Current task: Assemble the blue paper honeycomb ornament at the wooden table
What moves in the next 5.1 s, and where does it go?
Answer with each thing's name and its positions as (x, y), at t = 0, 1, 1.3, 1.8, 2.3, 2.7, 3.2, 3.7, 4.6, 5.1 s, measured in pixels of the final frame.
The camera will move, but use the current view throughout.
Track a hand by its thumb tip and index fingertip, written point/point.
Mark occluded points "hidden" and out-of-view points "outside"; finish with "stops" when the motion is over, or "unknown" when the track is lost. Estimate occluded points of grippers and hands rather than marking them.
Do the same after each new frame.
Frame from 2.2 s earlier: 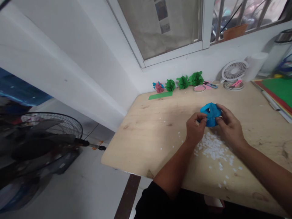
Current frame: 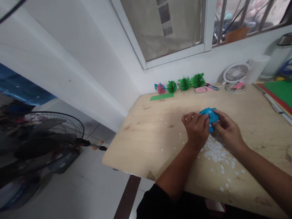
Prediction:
blue paper honeycomb ornament: (210, 119) (207, 123) (207, 124) (206, 123) (213, 115) (214, 114) (213, 115) (213, 116) (213, 116) (217, 115)
left hand: (208, 119)/(210, 117) (204, 117)/(206, 117) (202, 116)/(204, 118) (200, 116)/(202, 117) (213, 125)/(214, 127) (214, 123)/(213, 122) (213, 123)/(213, 124) (214, 124)/(214, 126) (213, 123)/(212, 125) (216, 129)/(217, 130)
right hand: (209, 122)/(212, 112) (206, 125)/(206, 115) (206, 126)/(206, 116) (206, 124)/(207, 115) (215, 119)/(218, 109) (214, 119)/(219, 108) (214, 119)/(218, 109) (214, 118)/(217, 110) (213, 118)/(217, 110) (217, 116)/(221, 109)

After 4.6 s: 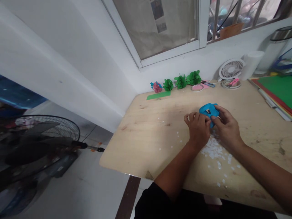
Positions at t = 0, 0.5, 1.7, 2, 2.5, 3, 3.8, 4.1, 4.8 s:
blue paper honeycomb ornament: (209, 113) (213, 112) (211, 112) (210, 112) (210, 113) (210, 113) (210, 113) (211, 114) (205, 119)
left hand: (209, 120)/(208, 122) (212, 126)/(214, 127) (213, 124)/(211, 119) (210, 122)/(209, 118) (210, 120)/(208, 118) (211, 122)/(210, 119) (203, 119)/(204, 117) (204, 120)/(205, 118) (197, 115)/(200, 114)
right hand: (209, 115)/(213, 107) (214, 113)/(217, 106) (211, 114)/(216, 106) (211, 115)/(216, 106) (212, 114)/(216, 106) (211, 115)/(215, 106) (210, 116)/(215, 106) (211, 115)/(215, 107) (204, 120)/(206, 110)

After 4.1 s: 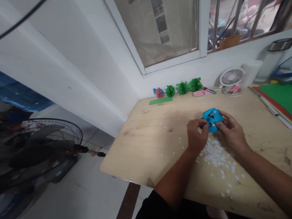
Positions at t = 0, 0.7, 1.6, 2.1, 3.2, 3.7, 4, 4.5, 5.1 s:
blue paper honeycomb ornament: (213, 120) (207, 125) (206, 127) (207, 126) (213, 119) (213, 118) (212, 118) stops
left hand: (206, 126)/(207, 124) (199, 121)/(202, 120) (201, 120)/(202, 122) (200, 121)/(202, 122) (212, 130)/(213, 133) (214, 128)/(214, 128) (213, 127)/(211, 125) (213, 126)/(212, 127) (211, 127)/(211, 129)
right hand: (213, 122)/(217, 113) (207, 127)/(208, 116) (206, 130)/(204, 119) (205, 129)/(204, 119) (214, 121)/(217, 113) (214, 121)/(217, 112) (212, 122)/(215, 113) stops

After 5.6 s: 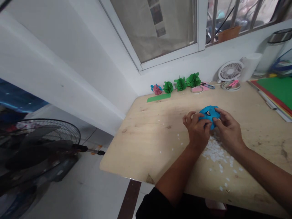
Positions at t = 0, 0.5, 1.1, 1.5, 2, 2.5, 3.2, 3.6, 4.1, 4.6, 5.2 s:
left hand: (209, 122)/(210, 124) (209, 122)/(210, 123) (211, 124)/(211, 125) (215, 128)/(215, 128) (213, 125)/(209, 122) (211, 122)/(208, 121) (204, 123)/(207, 118) (203, 121)/(203, 114) (199, 119)/(202, 117) (212, 122)/(210, 122) (210, 122)/(214, 122)
right hand: (210, 117)/(213, 110) (211, 117)/(215, 109) (212, 117)/(214, 109) (215, 115)/(219, 108) (213, 116)/(217, 108) (213, 116)/(217, 108) (212, 116)/(216, 108) (210, 117)/(215, 109) (210, 118)/(213, 109) stops

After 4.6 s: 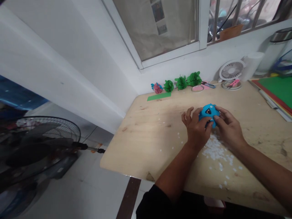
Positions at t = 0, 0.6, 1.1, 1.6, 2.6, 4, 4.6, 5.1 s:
left hand: (212, 121)/(211, 121) (211, 120)/(214, 121) (209, 121)/(210, 122) (208, 121)/(210, 123) (208, 121)/(209, 123) (207, 120)/(206, 124) stops
right hand: (212, 115)/(214, 108) (211, 115)/(212, 108) (211, 115)/(213, 108) (210, 116)/(211, 109) (210, 116)/(212, 109) (209, 118)/(209, 110) stops

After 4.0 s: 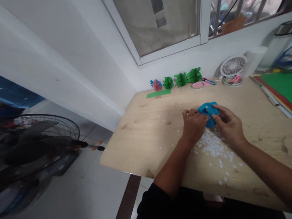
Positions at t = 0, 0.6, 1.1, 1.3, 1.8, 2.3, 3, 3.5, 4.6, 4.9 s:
blue paper honeycomb ornament: (209, 113) (208, 114) (208, 114) (208, 114) (209, 113) (208, 113) (209, 113) (209, 113) (205, 119) (205, 120)
left hand: (208, 117)/(206, 121) (207, 118)/(206, 122) (206, 119)/(206, 123) (205, 119)/(205, 122) (206, 118)/(207, 119) (207, 118)/(204, 122) (205, 120)/(206, 120) (204, 117)/(205, 120) (202, 112)/(202, 112) (201, 112)/(202, 114)
right hand: (209, 115)/(210, 107) (208, 115)/(208, 108) (208, 116)/(208, 109) (208, 116)/(208, 109) (209, 114)/(210, 107) (208, 116)/(207, 108) (211, 112)/(213, 105) (211, 112)/(213, 105) (206, 120)/(204, 113) (206, 120)/(204, 114)

